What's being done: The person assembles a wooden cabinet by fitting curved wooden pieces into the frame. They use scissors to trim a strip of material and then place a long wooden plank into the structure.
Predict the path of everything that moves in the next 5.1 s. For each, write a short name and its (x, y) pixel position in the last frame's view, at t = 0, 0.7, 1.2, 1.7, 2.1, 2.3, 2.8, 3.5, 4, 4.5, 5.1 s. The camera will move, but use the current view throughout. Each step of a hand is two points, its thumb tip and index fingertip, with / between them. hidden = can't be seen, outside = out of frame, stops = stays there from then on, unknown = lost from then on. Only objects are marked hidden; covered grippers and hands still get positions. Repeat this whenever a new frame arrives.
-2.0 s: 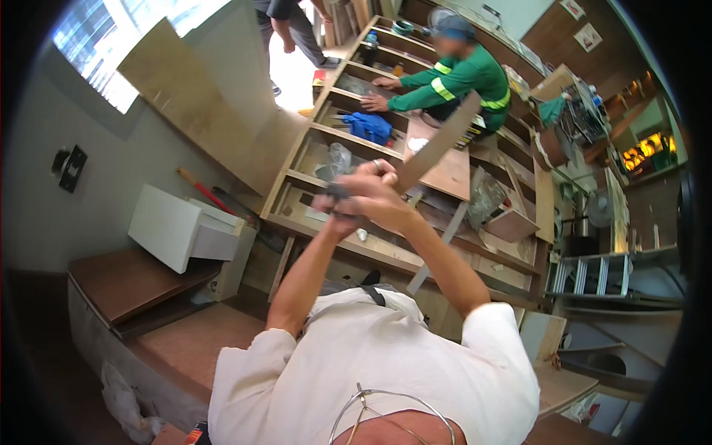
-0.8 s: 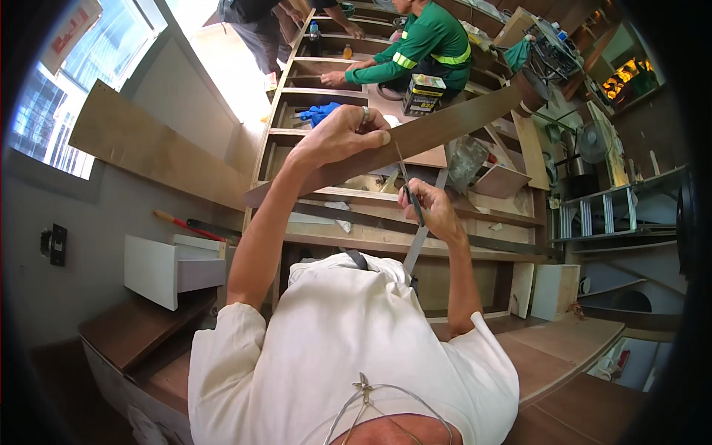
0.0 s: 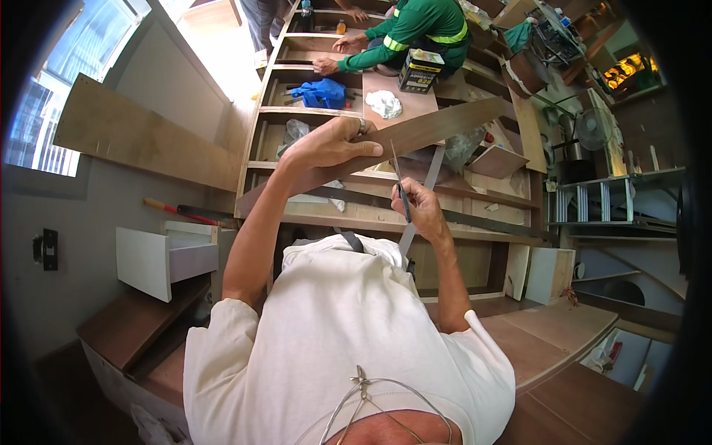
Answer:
black-handled scissors: (400, 189) (403, 190) (401, 189) (400, 188) (401, 190) (401, 191) (408, 194) (417, 193) (434, 195) (438, 198) (456, 196)
brown wood-grain laminate strip with grey back: (362, 160) (354, 165) (352, 163) (351, 165) (350, 166) (351, 166) (357, 170) (366, 169) (378, 159) (382, 166) (392, 180)
left hand: (381, 150)/(373, 144) (387, 153)/(379, 145) (384, 153)/(376, 143) (384, 156)/(376, 142) (387, 157)/(379, 141) (386, 158)/(379, 142) (396, 163)/(391, 147) (412, 169)/(406, 146) (437, 169)/(429, 157) (437, 178)/(432, 171) (443, 184)/(432, 177)
right hand: (393, 202)/(398, 201) (394, 205)/(398, 205) (392, 204)/(398, 204) (391, 202)/(396, 205) (393, 199)/(397, 207) (394, 200)/(396, 208) (398, 203)/(401, 208) (405, 203)/(409, 209) (422, 201)/(423, 211) (430, 203)/(428, 215) (448, 202)/(445, 213)

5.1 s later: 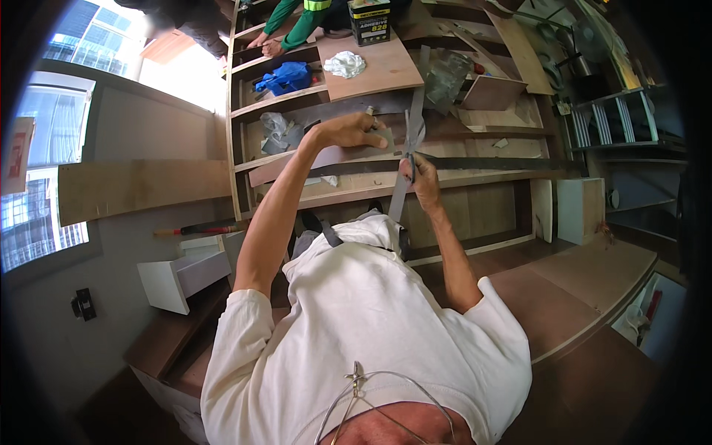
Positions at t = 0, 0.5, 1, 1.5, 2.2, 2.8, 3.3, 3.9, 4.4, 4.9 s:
black-handled scissors: (411, 151) (393, 140) (252, 168) (173, 291) stops
brown wood-grain laminate strip with grey back: (327, 157) (280, 136) (201, 197) (218, 215) (219, 208) (268, 148) (290, 100) (232, 157) (165, 226) (154, 249)
left hand: (386, 144)/(378, 138) (320, 109)/(322, 111) (205, 184)/(207, 178) (238, 231)/(230, 219) (238, 233)/(231, 221) (273, 201)/(280, 191) (249, 170)/(241, 152) (224, 164)/(229, 157) (161, 214)/(163, 203) (149, 239)/(149, 225)
right hand: (401, 161)/(405, 174) (380, 151)/(378, 150) (247, 184)/(244, 176) (176, 292)/(173, 283) (156, 283)/(153, 271) (281, 148)/(286, 142) (293, 113)/(296, 103) (236, 181)/(240, 164) (199, 200)/(203, 188) (253, 203)/(251, 193)

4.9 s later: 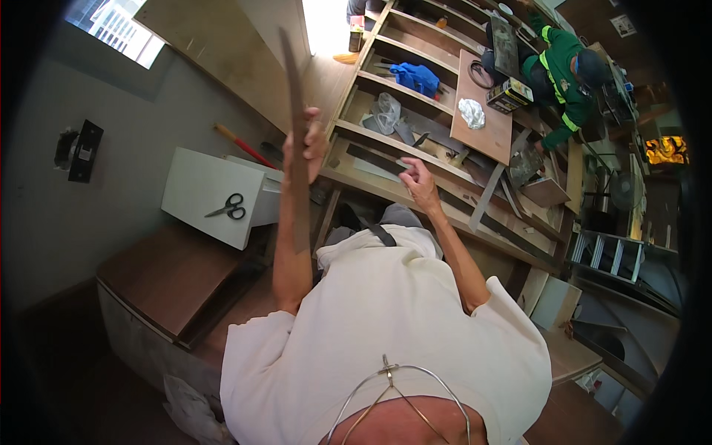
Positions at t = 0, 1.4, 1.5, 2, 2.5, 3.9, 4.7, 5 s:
brown wood-grain laminate strip with grey back: (298, 142) (263, 165) (283, 165) (322, 166) (326, 160) (310, 138) (291, 144) (262, 152)
left hand: (304, 125)/(319, 110) (253, 161)/(261, 172) (276, 169)/(281, 180) (319, 171)/(325, 177) (323, 163)/(330, 169) (302, 134)/(307, 144) (280, 135)/(284, 147) (247, 147)/(257, 159)
right hand: (406, 175)/(405, 164) (410, 204)/(410, 200) (398, 185)/(396, 183) (369, 136)/(371, 132) (379, 130)/(379, 132) (402, 183)/(403, 193) (436, 206)/(434, 214) (429, 199)/(428, 206)

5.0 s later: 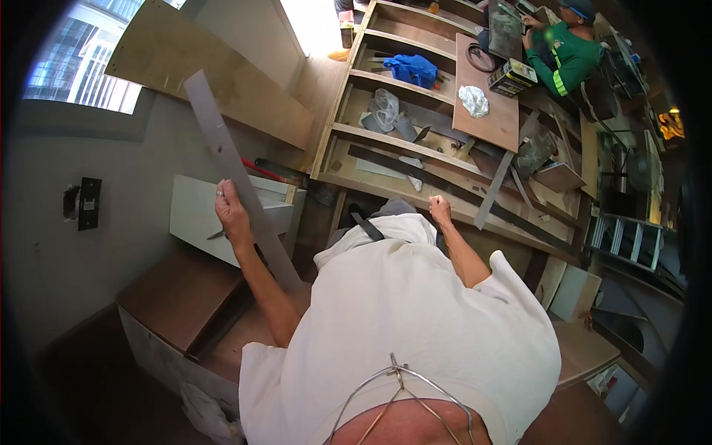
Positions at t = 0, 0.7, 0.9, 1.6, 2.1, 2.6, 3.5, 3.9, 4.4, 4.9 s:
brown wood-grain laminate strip with grey back: (240, 184) (323, 153) (352, 144) (304, 153) (298, 161) (299, 144) (277, 158) (276, 155) (287, 137) (284, 119)
left hand: (225, 182)/(237, 190) (318, 151)/(316, 150) (344, 150)/(338, 149) (296, 156)/(298, 160) (288, 158)/(292, 163) (288, 141)/(294, 145) (267, 155)/(273, 158) (265, 153)/(273, 156) (277, 134)/(282, 138) (272, 118)/(276, 122)
right hand: (430, 194)/(429, 201) (444, 206)/(444, 211) (450, 198)/(449, 205) (441, 201)/(439, 210) (442, 197)/(440, 206) (433, 212)/(432, 221) (432, 211)/(433, 210) (428, 211)/(431, 203) (434, 196)/(431, 186) (442, 188)/(445, 181)

